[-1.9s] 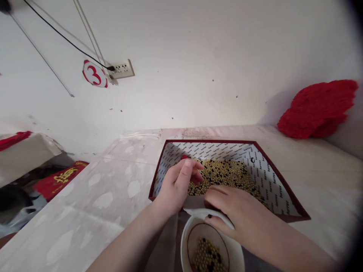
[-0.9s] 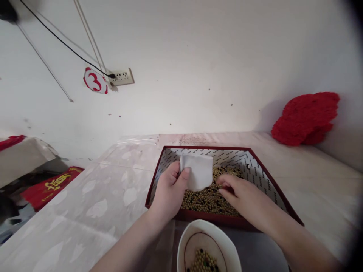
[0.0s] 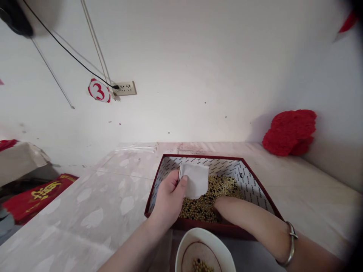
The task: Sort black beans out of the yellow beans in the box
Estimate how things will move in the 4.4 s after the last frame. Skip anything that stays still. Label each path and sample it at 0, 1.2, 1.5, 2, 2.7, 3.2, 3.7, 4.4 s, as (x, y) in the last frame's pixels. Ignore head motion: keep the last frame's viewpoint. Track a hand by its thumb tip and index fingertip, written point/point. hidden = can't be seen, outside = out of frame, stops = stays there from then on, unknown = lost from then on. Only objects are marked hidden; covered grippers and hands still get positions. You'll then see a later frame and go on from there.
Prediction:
folded white cloth: (195, 181) (203, 187) (202, 187) (206, 195) (205, 194) (206, 196) (210, 209) (212, 210)
left hand: (186, 176)/(190, 177) (202, 189)/(201, 204) (201, 190)/(196, 204) (203, 192)/(194, 207) (202, 189)/(193, 205) (203, 190)/(193, 207) (210, 201)/(189, 214) (208, 199)/(188, 210)
right hand: (208, 210)/(208, 205) (206, 194)/(210, 204) (205, 195)/(213, 203) (207, 200)/(210, 200) (206, 198)/(210, 200) (205, 200)/(210, 202) (205, 220)/(204, 206) (219, 197)/(215, 198)

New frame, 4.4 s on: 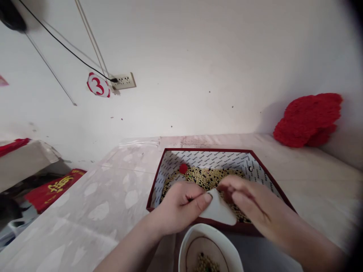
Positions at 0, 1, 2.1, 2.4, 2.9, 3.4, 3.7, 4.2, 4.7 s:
folded white cloth: (216, 209) (189, 177) (200, 191) (204, 193) (204, 200) (208, 202) (201, 195) (207, 191) (206, 192)
left hand: (212, 196)/(190, 208) (177, 163)/(182, 168) (202, 182)/(195, 198) (206, 191)/(197, 201) (205, 184)/(198, 195) (208, 186)/(201, 200) (197, 176)/(194, 193) (212, 192)/(207, 190) (202, 181)/(205, 191)
right hand: (224, 194)/(220, 195) (221, 216)/(226, 216) (209, 192)/(214, 194) (209, 193)/(209, 184) (210, 187)/(216, 197) (210, 183)/(218, 196) (204, 196)/(206, 201) (208, 178)/(202, 174) (207, 178)/(198, 172)

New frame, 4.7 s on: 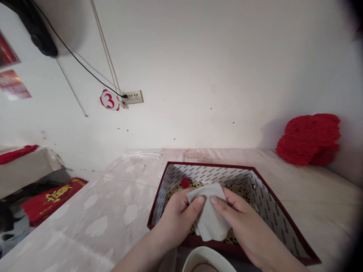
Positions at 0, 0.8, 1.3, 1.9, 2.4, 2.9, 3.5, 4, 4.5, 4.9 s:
folded white cloth: (209, 210) (208, 209) (209, 211) (213, 205) (209, 210) (211, 216) (217, 222) (219, 219) (215, 223) (210, 221)
left hand: (205, 198)/(208, 209) (208, 201)/(207, 206) (205, 196)/(212, 200) (209, 205)/(210, 203) (204, 196)/(206, 201) (206, 199)/(198, 206) (201, 203)/(200, 207) (207, 207)/(212, 208) (203, 201)/(207, 207) (202, 200)/(205, 206)
right hand: (210, 195)/(202, 188) (208, 199)/(200, 188) (209, 197)/(201, 188) (213, 193)/(206, 186) (208, 198)/(201, 188) (205, 204)/(197, 192) (206, 206)/(196, 198) (211, 200)/(205, 195) (209, 202)/(199, 197) (207, 204)/(205, 213)

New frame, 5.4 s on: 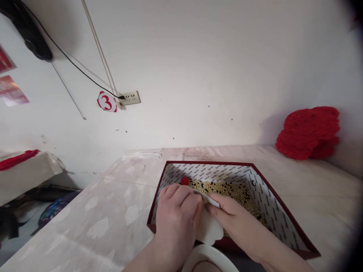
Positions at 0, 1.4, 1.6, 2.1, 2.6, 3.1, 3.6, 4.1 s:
right hand: (205, 205)/(202, 214) (206, 204)/(194, 198) (205, 204)/(194, 201) (207, 205)/(194, 202) (207, 204)/(197, 204) (205, 204)/(194, 201) (204, 204)/(199, 207) (206, 206)/(199, 207)

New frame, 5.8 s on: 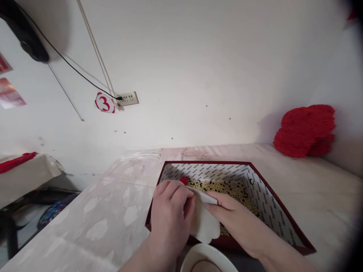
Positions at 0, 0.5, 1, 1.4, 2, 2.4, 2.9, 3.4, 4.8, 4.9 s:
folded white cloth: (204, 216) (204, 214) (205, 205) (212, 199) (219, 194) (218, 196) (219, 197) (213, 199) (207, 218) (204, 218)
left hand: (192, 195)/(195, 202) (188, 193)/(191, 199) outside (188, 217)/(191, 222) (182, 214)/(184, 214) (177, 225)/(177, 221) (180, 215)/(177, 215) (186, 196)/(186, 198) (196, 203)/(197, 212) (195, 200)/(196, 209)
right hand: (203, 205)/(199, 210) (205, 203)/(194, 198) (209, 192)/(202, 185) (213, 186)/(208, 178) (218, 183)/(217, 181) (217, 186)/(217, 185) (218, 186)/(218, 185) (214, 186)/(209, 181) (206, 194)/(197, 196) (204, 193)/(196, 196)

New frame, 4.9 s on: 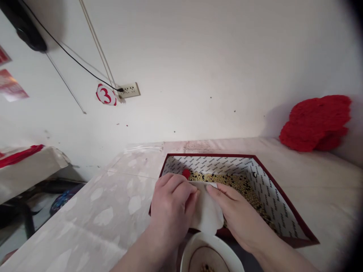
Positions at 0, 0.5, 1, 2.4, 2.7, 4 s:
folded white cloth: (206, 208) (208, 205) (205, 194) (216, 182) (215, 183) (207, 207)
left hand: (197, 191)/(198, 200) (198, 191)/(200, 197) (214, 260)/(206, 265) unknown
right hand: (207, 184)/(198, 187) (209, 183)/(200, 185) (214, 176)/(206, 175) (229, 174)/(225, 172) (227, 176)/(225, 170) (207, 184)/(197, 186)

